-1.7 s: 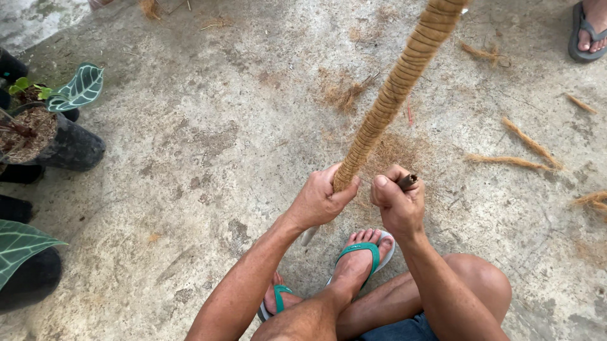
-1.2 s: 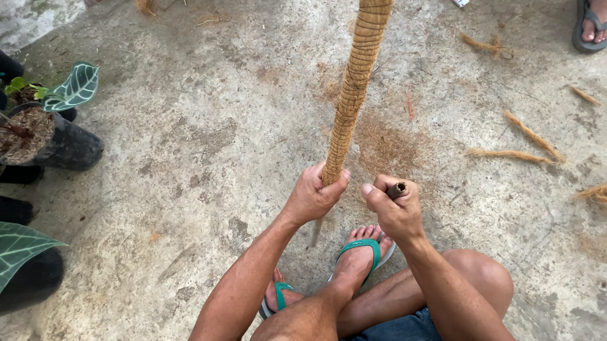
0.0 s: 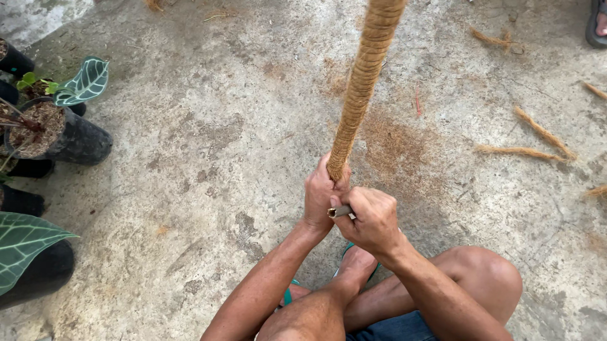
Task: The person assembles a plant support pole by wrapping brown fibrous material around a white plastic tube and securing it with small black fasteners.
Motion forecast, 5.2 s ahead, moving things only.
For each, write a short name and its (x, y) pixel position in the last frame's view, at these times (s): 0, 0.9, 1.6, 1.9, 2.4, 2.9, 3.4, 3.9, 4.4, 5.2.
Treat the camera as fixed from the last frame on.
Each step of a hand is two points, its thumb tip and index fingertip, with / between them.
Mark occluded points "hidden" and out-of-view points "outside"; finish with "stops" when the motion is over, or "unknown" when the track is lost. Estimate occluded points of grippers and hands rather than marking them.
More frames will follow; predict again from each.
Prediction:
coir-wrapped white pole: (356, 102) (449, 148) (477, 239) (457, 297) (442, 268) (457, 231) (457, 237) (451, 217) (437, 198) (347, 118)
short dark tube spool: (341, 211) (348, 241) (367, 244) (366, 238) (344, 216) (336, 190) (338, 185) (329, 193) (337, 189) (352, 179)
left hand: (350, 167)/(340, 153) (357, 185)/(347, 168) (352, 209)/(344, 209) (337, 228)/(331, 228) (335, 223)/(326, 223) (334, 201)/(326, 204) (339, 195)/(324, 198) (337, 199)/(316, 177) (335, 195)/(331, 189) (347, 206)/(354, 206)
right hand: (331, 201)/(346, 206) (361, 231)/(367, 226) (372, 241)/(377, 233) (358, 260)/(374, 246) (346, 240)/(346, 214) (340, 204)/(349, 196) (343, 197)/(350, 194) (337, 198)/(347, 196) (331, 193)/(335, 176) (352, 190)/(343, 188)

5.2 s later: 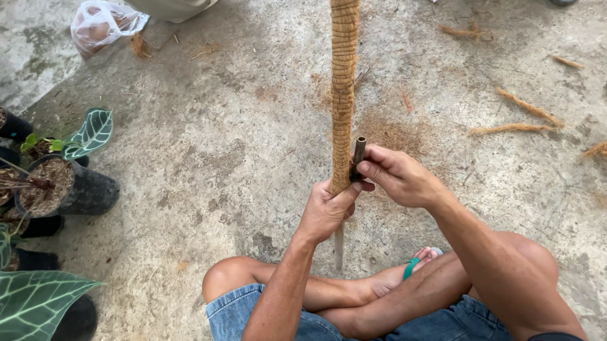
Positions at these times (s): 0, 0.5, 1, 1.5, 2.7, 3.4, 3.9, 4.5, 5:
coir-wrapped white pole: (342, 104) (334, 107) (330, 111) (326, 117) (336, 112) (370, 112) (391, 115) (375, 113) (376, 118)
short dark tube spool: (358, 159) (367, 173) (365, 167) (364, 161) (380, 172) (366, 187) (385, 177) (394, 169) (397, 179)
left hand: (357, 186)/(364, 185) (359, 191)/(364, 191) (353, 196)/(347, 201) (351, 201)/(342, 206) (349, 181)/(349, 190) (353, 170)/(348, 180) (371, 191)/(353, 162) (350, 183)/(370, 175) (355, 196)/(372, 192)
right hand: (359, 169)/(351, 169) (365, 167)/(357, 174) (357, 175)/(365, 182) (363, 157)/(355, 171) (360, 174)/(377, 191) (344, 181)/(358, 167) (359, 178)/(358, 175) (366, 177)/(354, 168) (367, 187)/(358, 179)

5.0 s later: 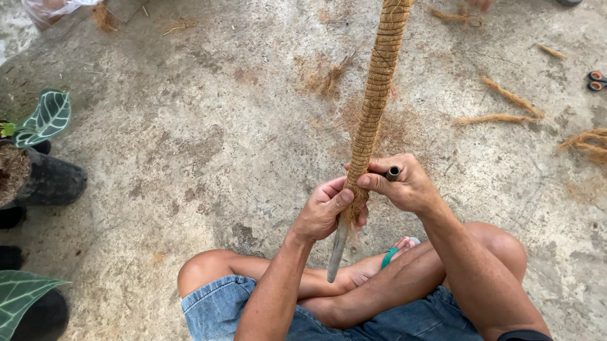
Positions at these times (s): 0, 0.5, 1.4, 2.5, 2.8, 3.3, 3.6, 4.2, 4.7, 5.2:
coir-wrapped white pole: (373, 109) (369, 108) (358, 105) (394, 107) (402, 103) (398, 112) (403, 114) (399, 115) (364, 111) (353, 103)
short dark tube spool: (392, 174) (384, 154) (384, 161) (395, 159) (396, 162) (394, 170) (395, 172) (395, 176) (388, 158) (382, 169)
left hand: (348, 191)/(366, 187) (347, 188)/(358, 179) (335, 178)/(344, 164) (330, 160)/(350, 151) (350, 170)/(367, 160) (345, 166)/(371, 167) (348, 174)/(370, 184) (348, 186)/(374, 202) (340, 176)/(355, 184) (339, 176)/(347, 181)
right hand: (361, 182)/(352, 173) (371, 162)/(370, 163) (370, 169)/(372, 176) (375, 164)/(365, 161) (377, 169)/(361, 159) (372, 179)/(357, 170) (375, 184)/(358, 172) (375, 189)/(359, 176) (386, 163)/(381, 168) (362, 175)/(374, 189)

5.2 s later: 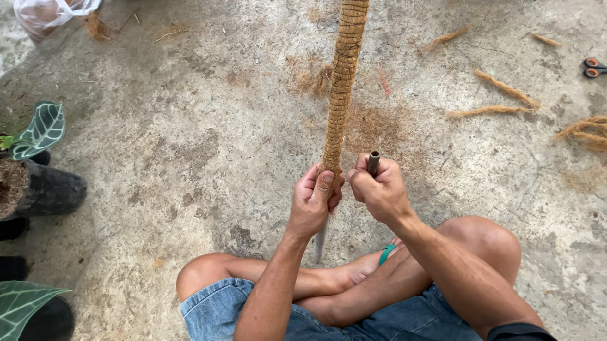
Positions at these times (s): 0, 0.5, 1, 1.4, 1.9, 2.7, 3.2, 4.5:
coir-wrapped white pole: (340, 99) (388, 108) (380, 105) (374, 108) (357, 113) (347, 120) (349, 119) (390, 118)
short dark tube spool: (373, 165) (381, 162) (381, 159) (377, 162) (378, 164) (384, 180) (380, 186) (385, 174)
left hand: (329, 174)/(339, 178) (351, 177)/(339, 162) (344, 181)/(348, 161) (347, 184)/(344, 165) (339, 186)/(348, 180) (329, 196)/(348, 191) (334, 199)/(346, 194) (355, 182)/(341, 166)
right hand: (352, 172)/(365, 185) (352, 167)/(347, 153) (357, 163)/(354, 168) (352, 165)/(344, 158) (361, 165)/(350, 160) (349, 190)/(346, 167) (349, 191)/(349, 173) (354, 180)/(352, 166)

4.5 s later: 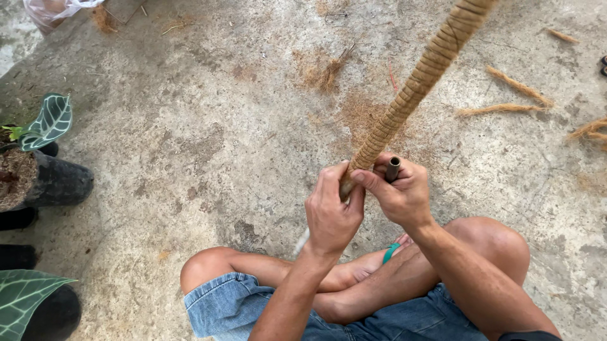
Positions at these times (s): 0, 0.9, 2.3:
coir-wrapped white pole: (398, 112) (380, 107) (347, 106)
left hand: (361, 178)/(347, 161) (346, 174)/(363, 178) (336, 191)/(356, 179)
right hand: (360, 175)/(358, 161) (361, 174)/(351, 166) (361, 187)/(354, 172)

